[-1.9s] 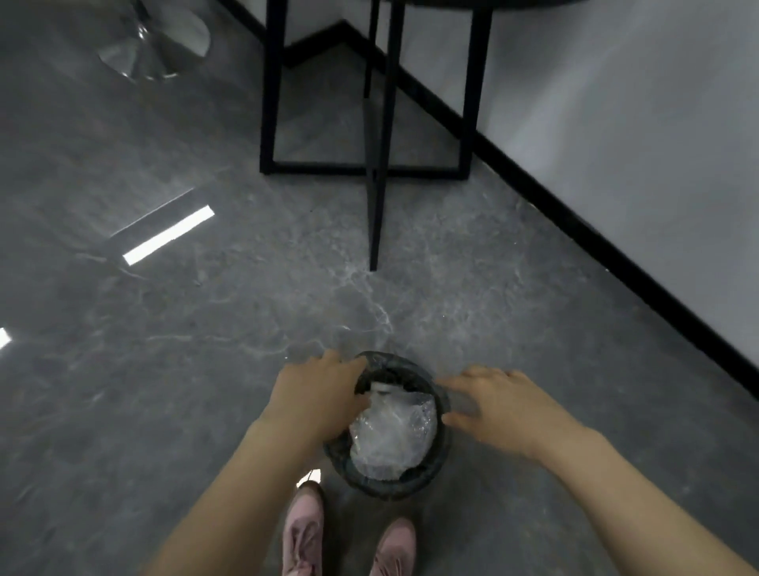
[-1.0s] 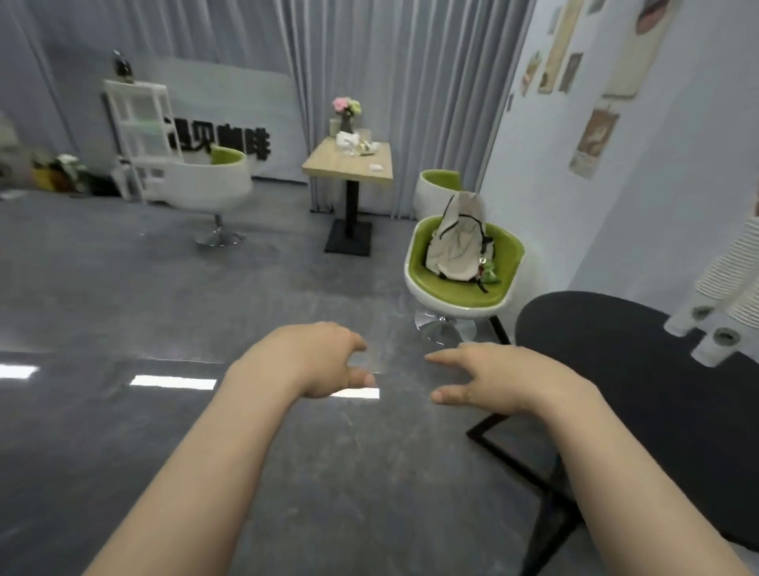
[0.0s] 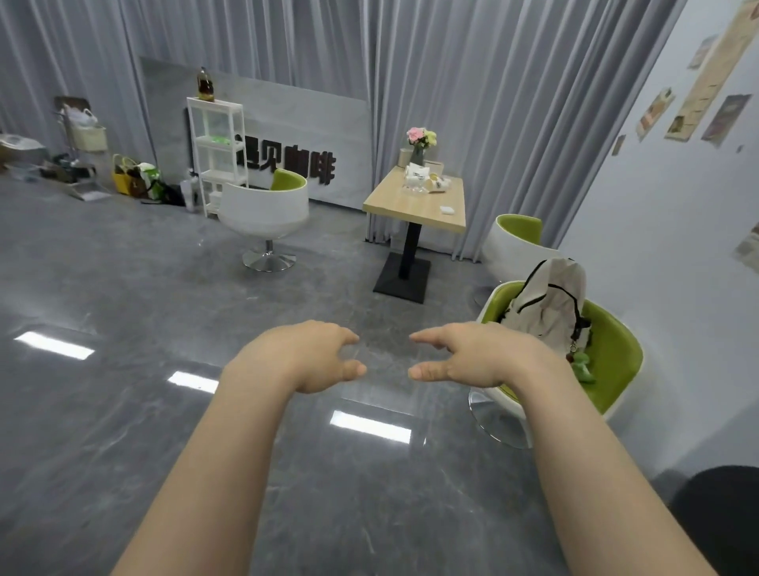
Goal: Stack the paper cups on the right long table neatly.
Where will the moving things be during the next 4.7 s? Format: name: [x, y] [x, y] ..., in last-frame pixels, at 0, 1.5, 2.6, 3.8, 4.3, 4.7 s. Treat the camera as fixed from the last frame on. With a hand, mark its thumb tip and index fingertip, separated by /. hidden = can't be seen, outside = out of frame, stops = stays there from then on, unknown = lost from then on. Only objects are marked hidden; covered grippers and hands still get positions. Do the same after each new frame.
left hand: [368, 363]/[362, 330] [304, 176]/[305, 175] [318, 144]/[322, 145] [376, 145]/[382, 149] [399, 150]/[404, 152] [406, 153]/[411, 156]
right hand: [403, 368]/[405, 329] [321, 175]/[328, 175] [327, 146]/[335, 148] [382, 150]/[390, 154] [407, 164]/[416, 164] [416, 171]/[425, 173]

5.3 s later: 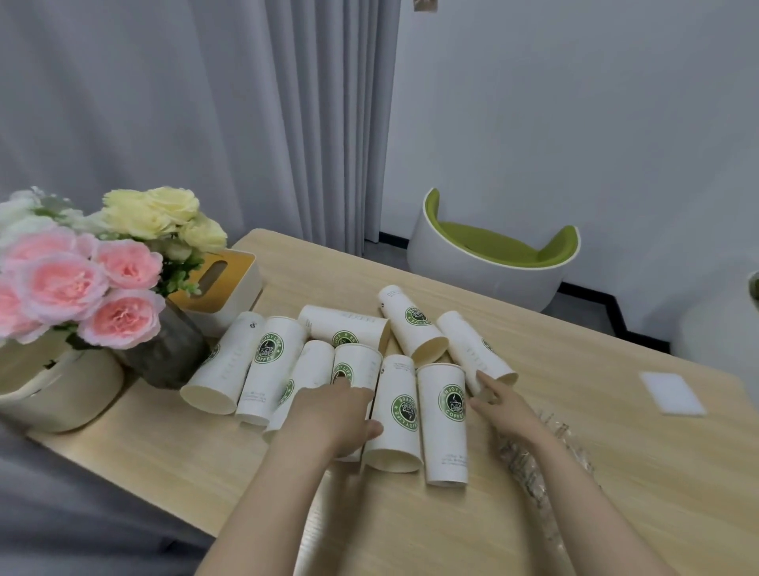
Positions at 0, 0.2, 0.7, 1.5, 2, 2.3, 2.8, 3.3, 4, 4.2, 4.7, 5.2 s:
white paper cup with green logo: [474, 350] [485, 349] [494, 349] [339, 464] [271, 452] [270, 433] [283, 441] [307, 448] [321, 447] [331, 444] [305, 476] [297, 475]
white paper cup with green logo: [412, 323] [412, 323] [412, 323] [412, 323] [438, 309] [440, 305] [440, 322] [437, 326] [402, 390] [390, 400] [367, 424] [362, 420]
left hand: [381, 416]/[373, 389] [397, 423]/[384, 396] [476, 418]/[473, 342] [410, 462]/[391, 368] [338, 431]/[317, 344] [327, 417]/[311, 331] [343, 426]/[324, 338] [370, 437]/[354, 350] [394, 439]/[371, 359] [401, 439]/[370, 355] [383, 448]/[346, 366] [378, 447]/[343, 364]
right hand: [467, 399]/[478, 370] [490, 384]/[497, 353] [533, 381]/[528, 333] [455, 414]/[446, 381] [436, 332]/[437, 317] [437, 338]/[437, 325] [471, 331]/[464, 303] [485, 332]/[486, 285] [432, 383]/[423, 342] [403, 409]/[389, 367] [413, 393]/[403, 366] [449, 403]/[435, 384]

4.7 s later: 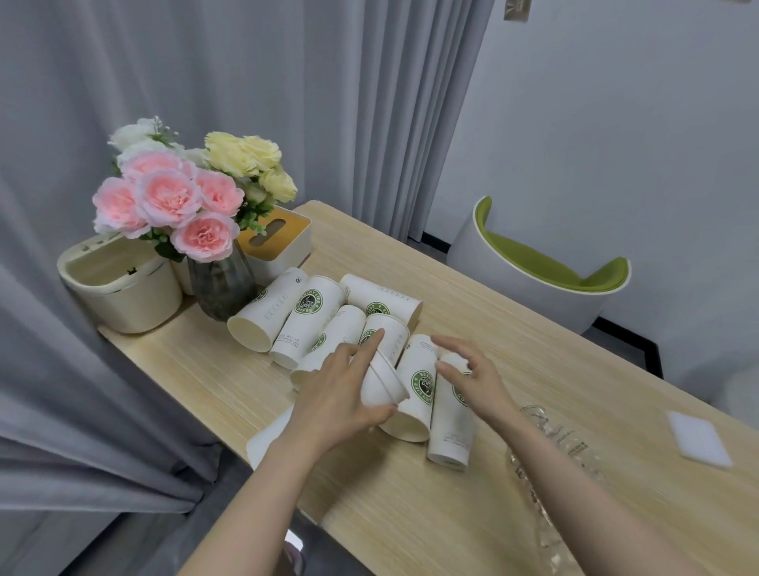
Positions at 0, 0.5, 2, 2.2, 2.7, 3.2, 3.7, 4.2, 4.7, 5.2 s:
white paper cup with green logo: [323, 416] [317, 410] [355, 428] [348, 433] [307, 436] [303, 437] [313, 444] [321, 436] [314, 437] [325, 432]
white paper cup with green logo: [453, 412] [463, 414] [438, 385] [423, 397] [381, 385] [374, 386] [390, 396] [398, 392] [393, 393] hidden
white paper cup with green logo: [414, 388] [414, 388] [414, 388] [414, 388] [414, 388] [417, 389] [440, 376] [456, 366] [463, 347] [434, 354]
left hand: [399, 401]/[381, 322] [396, 398]/[379, 319] [441, 428]/[427, 335] [440, 432]/[419, 336] [393, 417]/[370, 331] [384, 421]/[361, 333] [398, 433]/[381, 342] [406, 430]/[393, 339] [399, 428]/[386, 339] [411, 425]/[393, 330]
right hand: [435, 364]/[431, 337] [465, 387]/[456, 367] [450, 390]/[438, 362] [428, 402]/[413, 371] [433, 431]/[420, 415] [421, 447]/[425, 393] [441, 406]/[463, 353] [452, 403]/[480, 339] [497, 349]/[510, 345] [477, 359]/[483, 367]

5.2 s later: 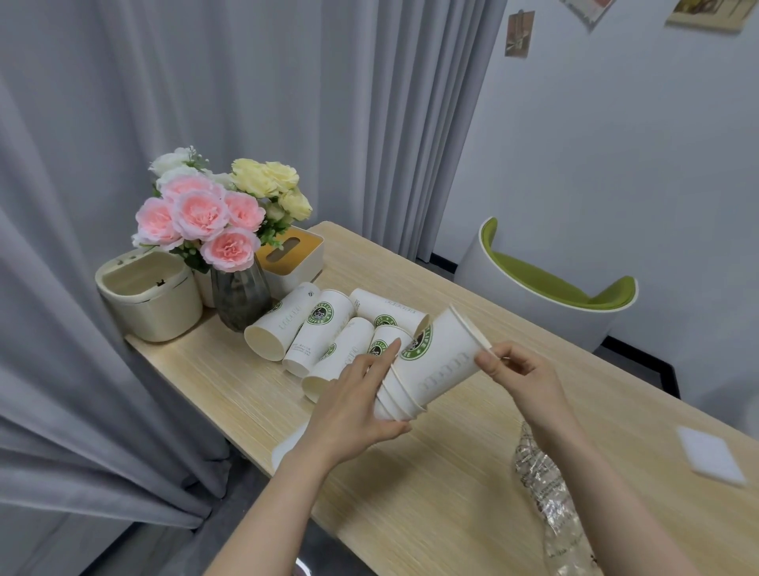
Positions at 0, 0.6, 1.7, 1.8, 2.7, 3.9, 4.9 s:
white paper cup with green logo: [334, 428] [346, 429] [301, 397] [302, 395] [304, 429] [269, 376] [225, 473]
white paper cup with green logo: [436, 357] [394, 377] [335, 347] [335, 346] [375, 377] hidden hidden
white paper cup with green logo: [387, 341] [387, 341] [374, 355] [373, 357] [445, 320] [298, 272] [248, 365]
white paper cup with green logo: [339, 356] [339, 356] [339, 356] [339, 356] [339, 356] [339, 356] [365, 387]
left hand: [415, 424]/[398, 334] [416, 415]/[365, 323] [354, 387]/[332, 313] [355, 386]/[334, 312] [386, 404]/[363, 326] [321, 345]/[297, 281] [282, 408]/[242, 337]
right hand: [476, 359]/[482, 368] [396, 410]/[410, 409] [392, 353]/[384, 334] [395, 356]/[385, 338] [503, 309]/[494, 292] [361, 327]/[355, 303] [334, 411]/[318, 360]

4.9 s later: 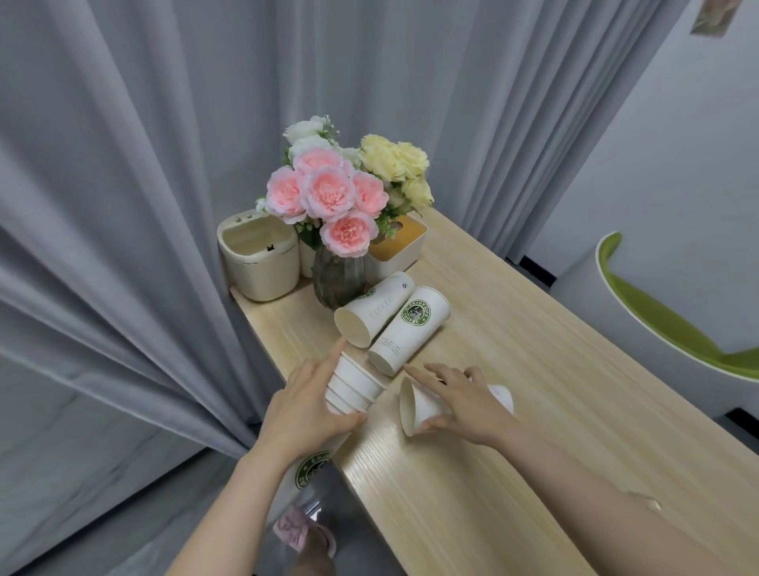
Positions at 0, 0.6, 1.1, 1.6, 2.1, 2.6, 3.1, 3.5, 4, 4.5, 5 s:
white paper cup with green logo: [306, 463] [322, 458] [362, 463] [379, 463] [400, 447] [411, 416] [368, 405] [347, 390] [354, 416] [357, 442] [336, 439]
white paper cup with green logo: [361, 378] [381, 376] [428, 388] [452, 393] hidden hidden hidden hidden hidden hidden hidden
white paper cup with green logo: [453, 407] [469, 405] [493, 373] [545, 333] [508, 356] [472, 348] [418, 314] [391, 298] [407, 328] hidden hidden
white paper cup with green logo: [409, 329] [409, 329] [409, 329] [409, 329] [409, 329] [409, 329] [409, 329] [431, 326] [454, 315] [441, 324] [385, 339]
left hand: [368, 411]/[343, 328] [389, 413]/[366, 326] [430, 428]/[417, 336] [451, 433]/[441, 341] [472, 419]/[460, 325] [483, 397]/[449, 303] [427, 368]/[400, 289] [407, 356]/[378, 279] [414, 380]/[392, 302] [423, 400]/[395, 314] [397, 389]/[362, 310]
right hand: [415, 424]/[407, 364] [431, 411]/[435, 405] [510, 379]/[515, 377] [608, 335]/[613, 340] [549, 360]/[548, 361] [482, 370]/[487, 374] [446, 328]/[451, 302] [434, 329]/[431, 303] [490, 309]/[479, 279] [476, 305]/[464, 278] [396, 346]/[381, 324]

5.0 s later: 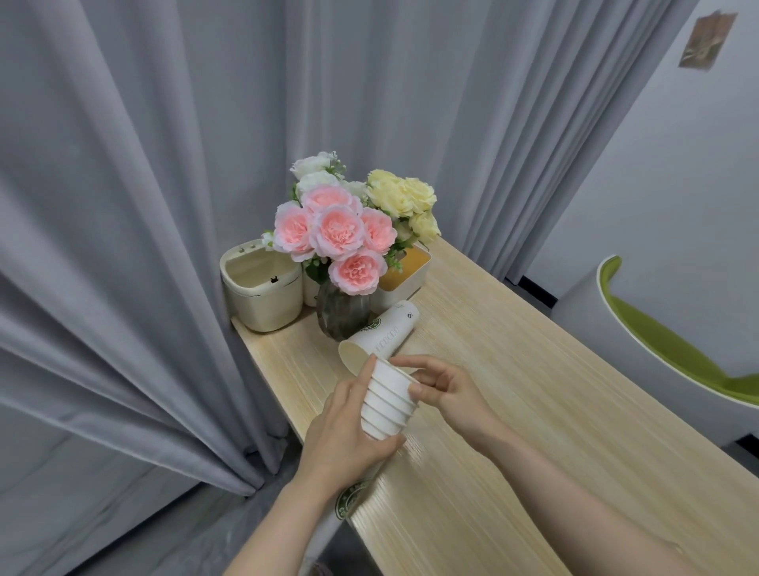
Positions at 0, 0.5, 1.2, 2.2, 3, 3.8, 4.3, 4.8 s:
white paper cup with green logo: [345, 490] [310, 484] [314, 462] [436, 492] [506, 486] [708, 559] outside hidden
white paper cup with green logo: [395, 380] [356, 378] [362, 369] hidden hidden hidden hidden hidden
white paper cup with green logo: [379, 336] [379, 336] [393, 338] [551, 340] [523, 390] [756, 436] hidden hidden
left hand: [408, 433]/[371, 350] [372, 424]/[328, 346] [371, 415]/[336, 335] [501, 455]/[483, 353] [550, 440]/[501, 345] outside unknown
right hand: [406, 386]/[390, 364] [384, 368]/[364, 354] [407, 373]/[403, 365] [627, 346]/[637, 351] [556, 435]/[577, 369] outside unknown

